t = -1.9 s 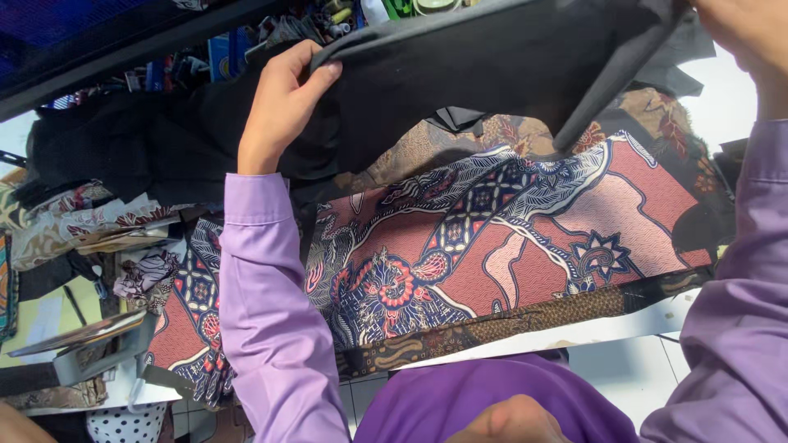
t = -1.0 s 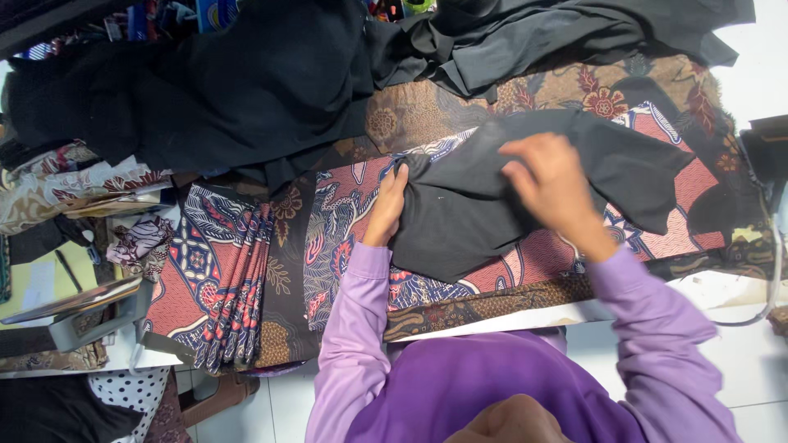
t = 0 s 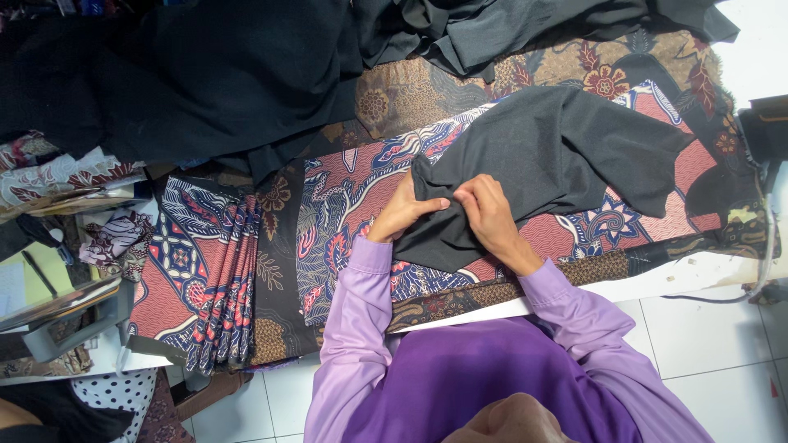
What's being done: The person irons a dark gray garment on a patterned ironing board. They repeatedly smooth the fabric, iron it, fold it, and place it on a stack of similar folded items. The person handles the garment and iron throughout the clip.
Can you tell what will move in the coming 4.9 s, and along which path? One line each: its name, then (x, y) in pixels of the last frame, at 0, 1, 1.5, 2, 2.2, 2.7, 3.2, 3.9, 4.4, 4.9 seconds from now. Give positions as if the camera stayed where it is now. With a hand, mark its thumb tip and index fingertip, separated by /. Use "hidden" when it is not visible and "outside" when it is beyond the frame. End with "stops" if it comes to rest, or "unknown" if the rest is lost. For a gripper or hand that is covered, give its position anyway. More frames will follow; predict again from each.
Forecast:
dark gray fabric panel: (542, 162) (568, 184) (453, 211) (487, 92) (487, 109) (480, 167) (489, 166) (478, 204) stops
left hand: (445, 204)/(433, 159) (461, 279)/(466, 265) (304, 154)/(314, 144) (198, 182)/(212, 142) (229, 225)/(241, 200) (325, 285)/(328, 270) (327, 283)/(326, 273) (318, 315)/(318, 303) (349, 281)/(338, 263) (374, 249)/(364, 224)
right hand: (463, 187)/(464, 190) (522, 289)/(495, 230) (603, 167)/(603, 155) outside (765, 71)/(765, 59) (709, 136)/(693, 117) (671, 163)/(704, 149) (688, 223)/(709, 213) (657, 163)/(669, 144) (657, 117)/(670, 90)

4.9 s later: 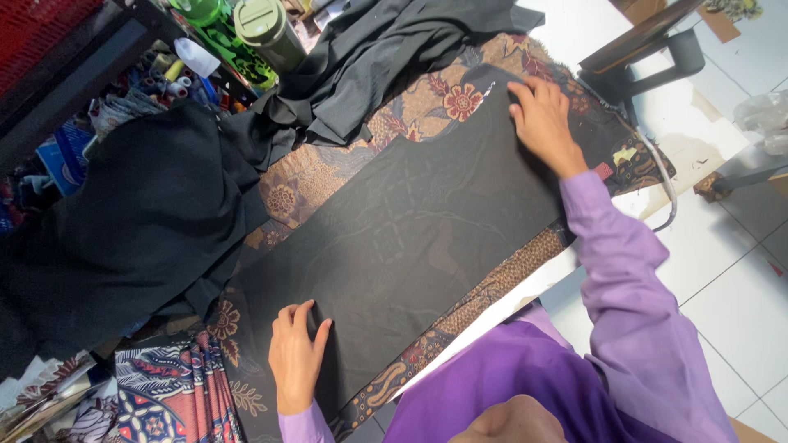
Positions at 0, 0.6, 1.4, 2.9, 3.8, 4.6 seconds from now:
clothes iron: (640, 59) (640, 59) (513, 125) (506, 128) (574, 168) (676, 68)
left hand: (327, 320)/(309, 301) (345, 330)/(317, 301) (340, 338)/(313, 310) (345, 325)/(317, 298) (527, 246)/(526, 233) (572, 199)/(570, 198)
right hand: (508, 112)/(506, 90) (614, 117)/(655, 92) (516, 110)/(556, 93) (482, 121)/(517, 103) (534, 168)/(566, 154) (650, 92)/(670, 82)

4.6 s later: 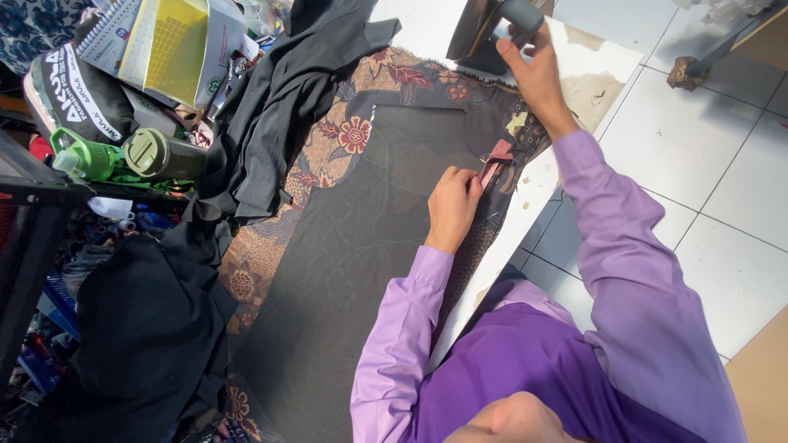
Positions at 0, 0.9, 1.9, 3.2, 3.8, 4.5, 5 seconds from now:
clothes iron: (492, 31) (452, 46) stops
dark gray fabric panel: (351, 252) (359, 344) outside hidden hidden hidden hidden
pink and navy batik panel: hidden (314, 273) outside outside outside stops
left hand: (476, 179)/(475, 177) (258, 337)/(228, 334) (323, 428)/(314, 418) outside (234, 371)/(191, 384) (263, 402)/(227, 416) (294, 383)/(263, 385)
right hand: (504, 45)/(521, 24) (395, 179)/(398, 135) (250, 413)/(225, 423) outside (380, 126)/(395, 82) (382, 128)/(382, 92) (257, 60)/(244, 52)

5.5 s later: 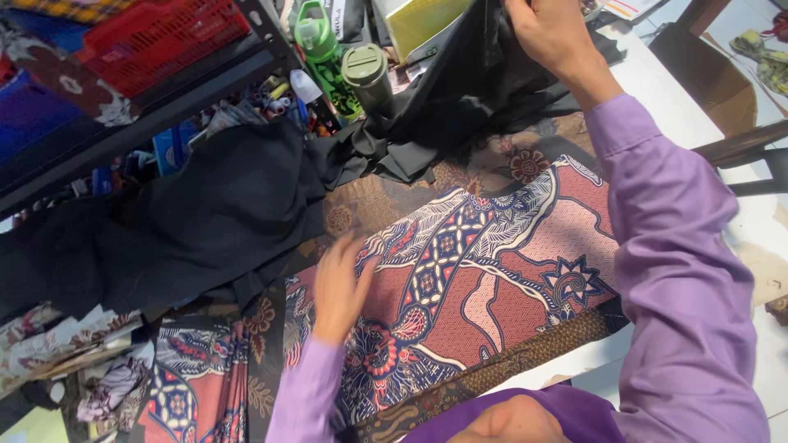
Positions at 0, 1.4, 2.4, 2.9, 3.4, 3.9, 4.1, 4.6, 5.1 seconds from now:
dark gray fabric panel: (465, 86) (420, 293) (411, 207) (429, 290) (399, 228) (440, 258) (444, 286) (456, 300) (468, 299)
left hand: (374, 263)/(360, 240) (364, 324)/(364, 312) (187, 257)/(196, 253) (250, 378)/(256, 368) (199, 270)/(209, 268) (257, 375)/(250, 361) (289, 380)/(283, 373) (296, 380)/(271, 378) (375, 320)/(365, 299)
right hand: outside/(506, 5) (520, 241)/(508, 241) (586, 100)/(592, 77) (623, 226)/(626, 190) (585, 111)/(583, 87) (632, 211)/(633, 180) (628, 245)/(639, 212) (616, 243)/(639, 218) (591, 173)/(601, 155)

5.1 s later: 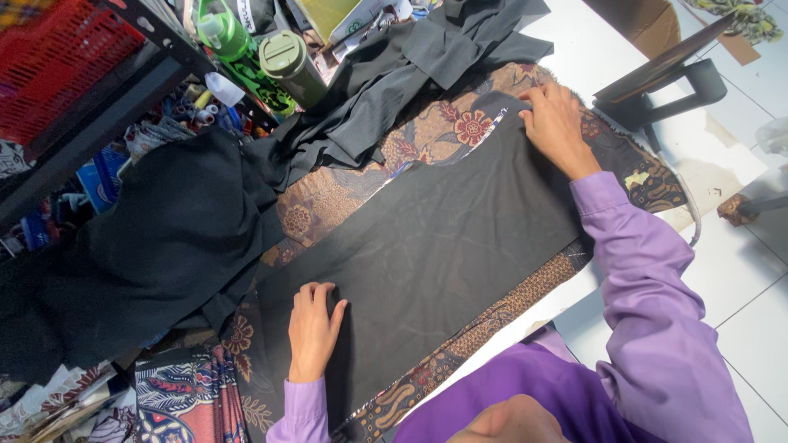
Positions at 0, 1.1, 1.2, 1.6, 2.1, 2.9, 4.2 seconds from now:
clothes iron: (659, 84) (659, 84) (659, 84) (659, 84) (659, 84) (534, 132) (514, 160)
left hand: (345, 304)/(330, 286) (343, 330)/(306, 297) (343, 329)/(305, 297) (343, 323)/(301, 294) (343, 323)/(302, 293) (343, 325)/(301, 295) (341, 311)/(307, 289)
right hand: (517, 116)/(522, 97) (498, 148)/(502, 132) (494, 145)/(495, 123) (517, 176)/(518, 155) (657, 92)/(680, 82) (517, 127)/(552, 107) (485, 162)/(513, 143)

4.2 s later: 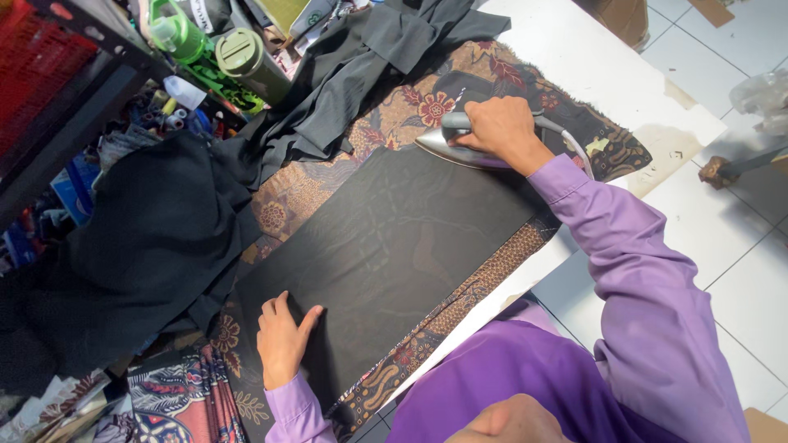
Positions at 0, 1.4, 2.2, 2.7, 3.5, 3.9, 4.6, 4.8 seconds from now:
clothes iron: (467, 140) (616, 26) (517, 136) stops
dark gray fabric panel: (392, 256) (392, 256) (362, 257) (371, 356) (298, 408) (256, 386) hidden hidden
pink and navy batik panel: hidden hidden (505, 209) (372, 254) (297, 371) (289, 384) outside outside
left hand: (321, 308)/(284, 289) (556, 184)/(551, 187) (504, 147)/(494, 145) (278, 374)/(241, 377) (351, 387)/(349, 379) (291, 442)/(286, 432) outside outside
right hand: (450, 144)/(477, 123) (608, 31)/(608, 29) (510, 161)/(513, 133) (427, 206)/(427, 183) (268, 349)/(246, 341) (300, 334)/(278, 343) outside outside/(195, 434)

